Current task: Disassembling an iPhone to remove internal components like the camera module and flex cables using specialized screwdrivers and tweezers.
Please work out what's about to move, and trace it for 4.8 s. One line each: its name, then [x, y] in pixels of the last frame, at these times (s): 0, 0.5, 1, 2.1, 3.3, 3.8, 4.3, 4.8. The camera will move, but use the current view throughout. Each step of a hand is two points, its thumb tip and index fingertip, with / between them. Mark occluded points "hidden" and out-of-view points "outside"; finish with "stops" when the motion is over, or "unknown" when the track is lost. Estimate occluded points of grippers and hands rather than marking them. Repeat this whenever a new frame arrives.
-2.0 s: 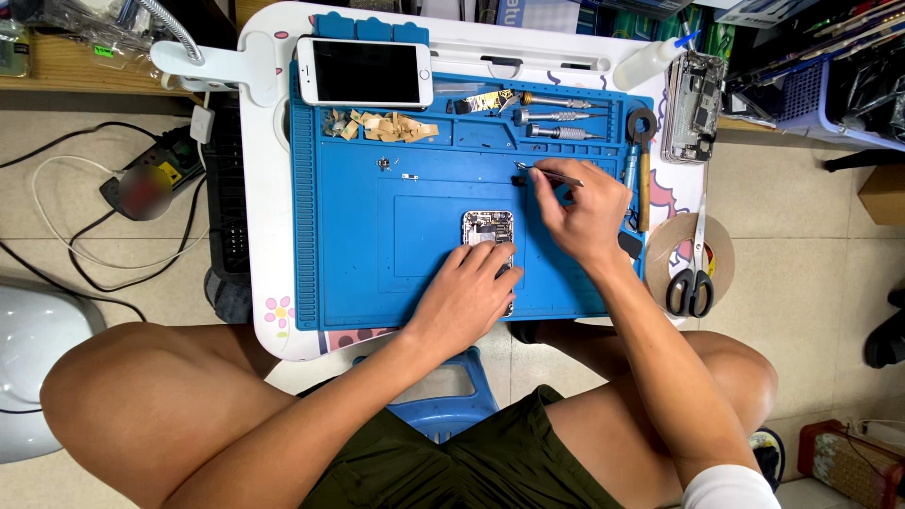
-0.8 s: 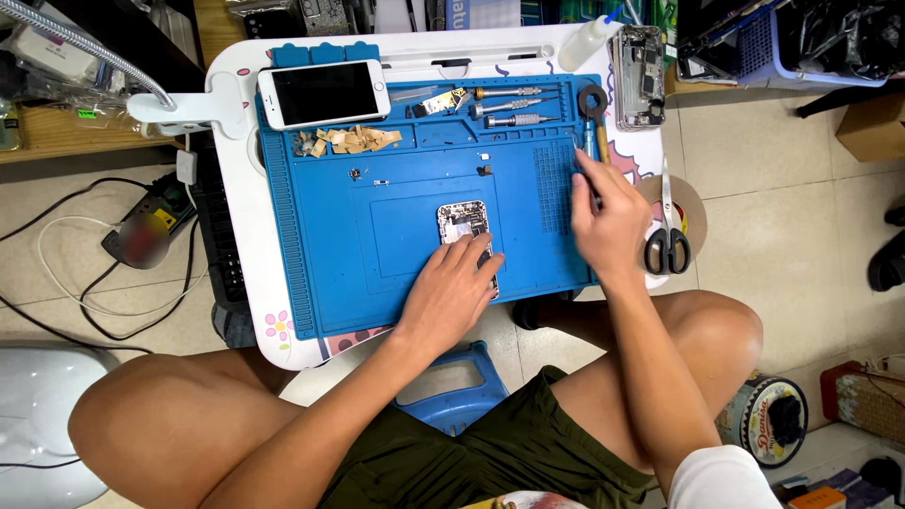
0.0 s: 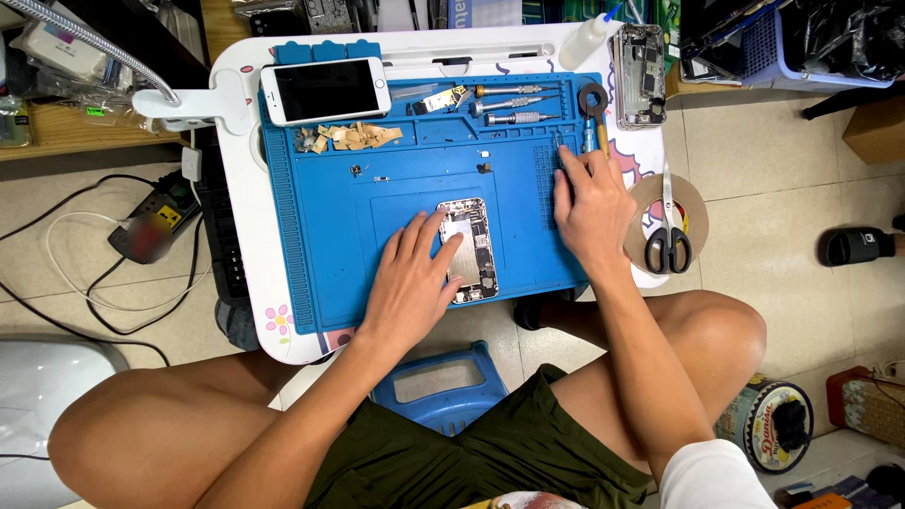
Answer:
blue precision screwdriver: [590, 139] [590, 139] [587, 148] [541, 188] [510, 192] [512, 193] [504, 192] [502, 193]
left hand: [458, 282]/[458, 240] [459, 281]/[457, 240] [460, 279]/[457, 240] [469, 262]/[455, 212] [462, 264]/[452, 221] [463, 265]/[452, 222] [463, 266]/[453, 221] [468, 265]/[460, 213]
right hand: [564, 169]/[561, 153] [586, 153]/[590, 139] [587, 158]/[593, 143] [523, 177]/[529, 186] [501, 184]/[505, 190] [501, 187]/[504, 192] [488, 191]/[496, 183] [485, 192]/[496, 190]

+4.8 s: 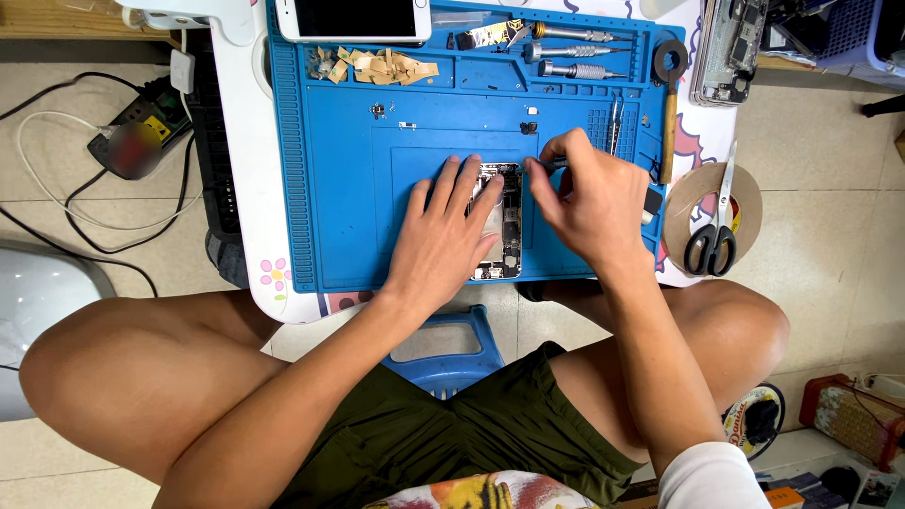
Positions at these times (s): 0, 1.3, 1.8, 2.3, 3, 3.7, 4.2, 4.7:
right hand: [532, 160]/[546, 159] [524, 164]/[534, 152] [534, 155]/[542, 153] [535, 153]/[544, 154] [536, 157]/[546, 156] [526, 163]/[527, 158] stops

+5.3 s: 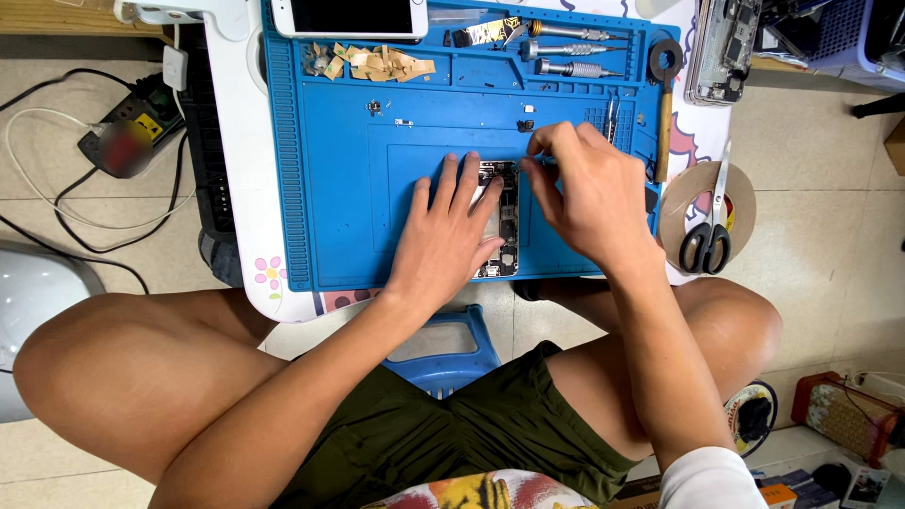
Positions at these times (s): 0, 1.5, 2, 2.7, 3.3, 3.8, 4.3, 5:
blue precision screwdriver: [542, 161] [545, 163] [546, 166] [542, 163] [551, 164] [564, 164] [556, 164] [524, 173]
right hand: [533, 162]/[538, 153] [530, 170]/[531, 153] [537, 162]/[540, 154] [531, 170]/[536, 157] [537, 164]/[548, 154] [552, 154]/[563, 139] [540, 159]/[549, 145] [523, 179]/[514, 161]

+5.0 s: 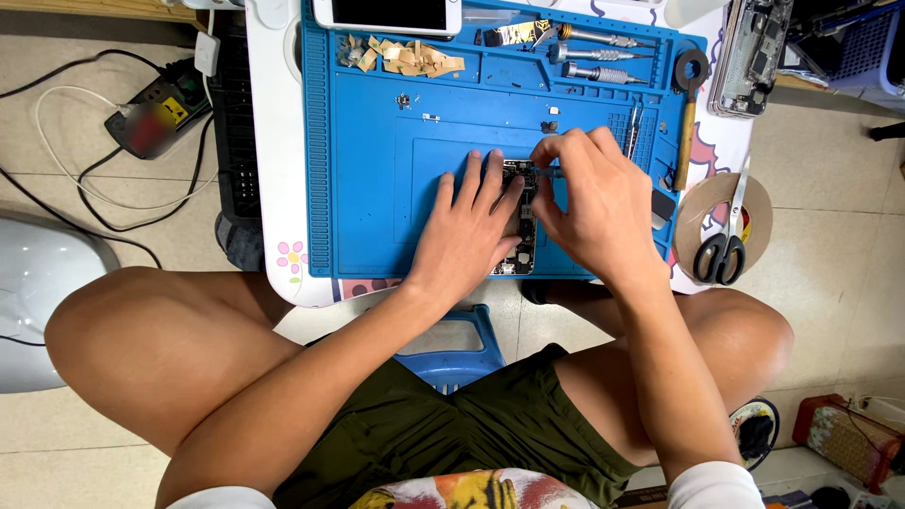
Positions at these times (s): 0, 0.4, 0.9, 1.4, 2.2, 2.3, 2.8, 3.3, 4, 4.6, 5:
blue precision screwdriver: [546, 171] [559, 163] [562, 164] [555, 168] [555, 166] [550, 165] [592, 159] [625, 168] [577, 153] stops
left hand: [517, 242]/[518, 183] [520, 241]/[519, 182] [518, 242]/[517, 181] [518, 243]/[519, 182] [519, 242]/[517, 184] [519, 241]/[518, 183] [519, 243]/[519, 182] [522, 242]/[519, 182] [523, 233]/[518, 171] [541, 196]/[522, 140] [552, 186]/[525, 132]
right hand: [544, 177]/[537, 158] [551, 164]/[547, 143] [554, 158]/[555, 147] [541, 167]/[558, 157] [558, 163]/[550, 149] [557, 173]/[541, 154] [573, 158]/[584, 148] [637, 155]/[638, 156] [584, 144]/[573, 145] stops

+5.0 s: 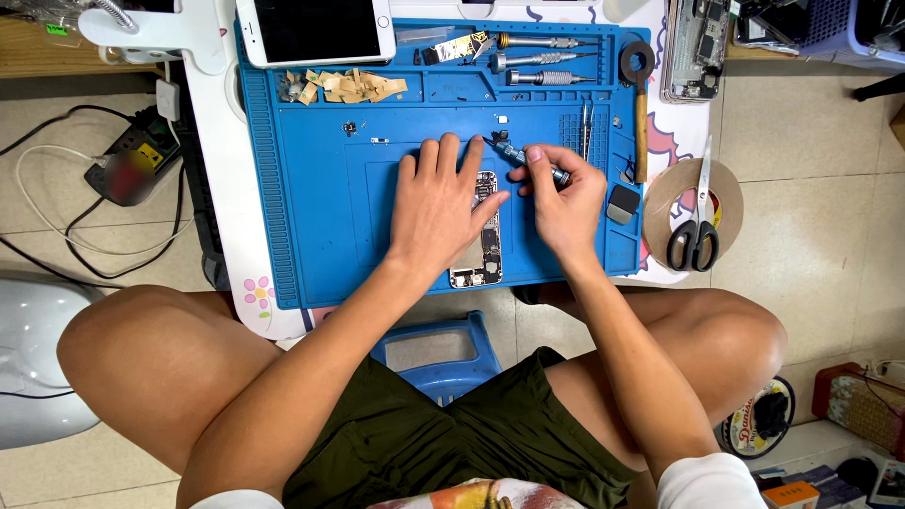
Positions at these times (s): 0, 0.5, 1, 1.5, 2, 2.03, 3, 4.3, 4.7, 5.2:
metal tweezers: [585, 134] [585, 134] [585, 134] [585, 134] [585, 134] [585, 134] [585, 134] [510, 174] [498, 185] [489, 181]
blue precision screwdriver: [523, 158] [531, 159] [565, 151] [614, 162] [568, 150] [568, 147] [636, 127] [618, 130] stops
left hand: [508, 193]/[474, 143] [508, 196]/[476, 144] [506, 207]/[479, 149] [476, 231]/[471, 173] [473, 230]/[470, 181] stops
right hand: [530, 148]/[521, 148] [540, 150]/[529, 151] [581, 142]/[565, 143] [646, 134]/[608, 151] [571, 159]/[566, 130] [573, 157]/[573, 127] [634, 142]/[632, 135] [517, 181]/[508, 169] [498, 186]/[495, 184] [496, 183]/[489, 182]

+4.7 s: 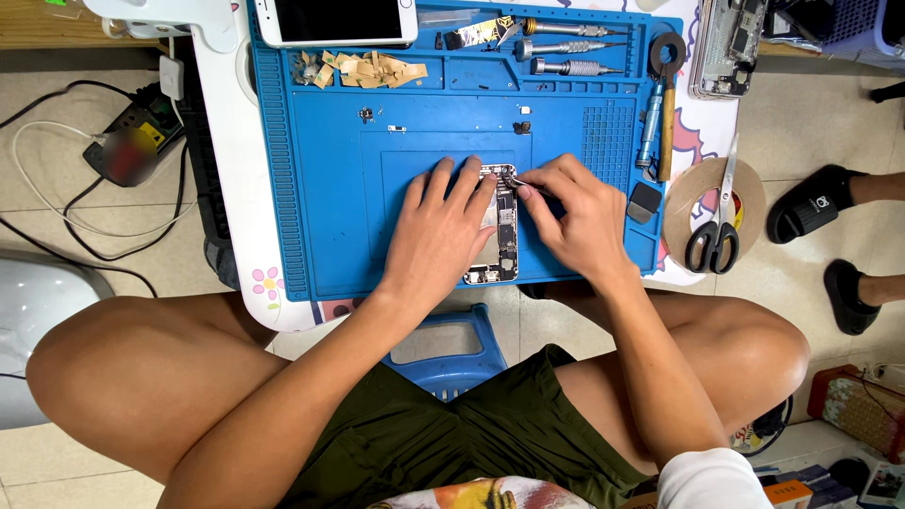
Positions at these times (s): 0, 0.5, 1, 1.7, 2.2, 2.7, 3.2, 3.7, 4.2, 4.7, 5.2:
metal tweezers: [526, 184] [517, 181] [515, 183] [511, 188] [508, 191] [507, 192] [509, 192] [508, 191] [506, 192] stops

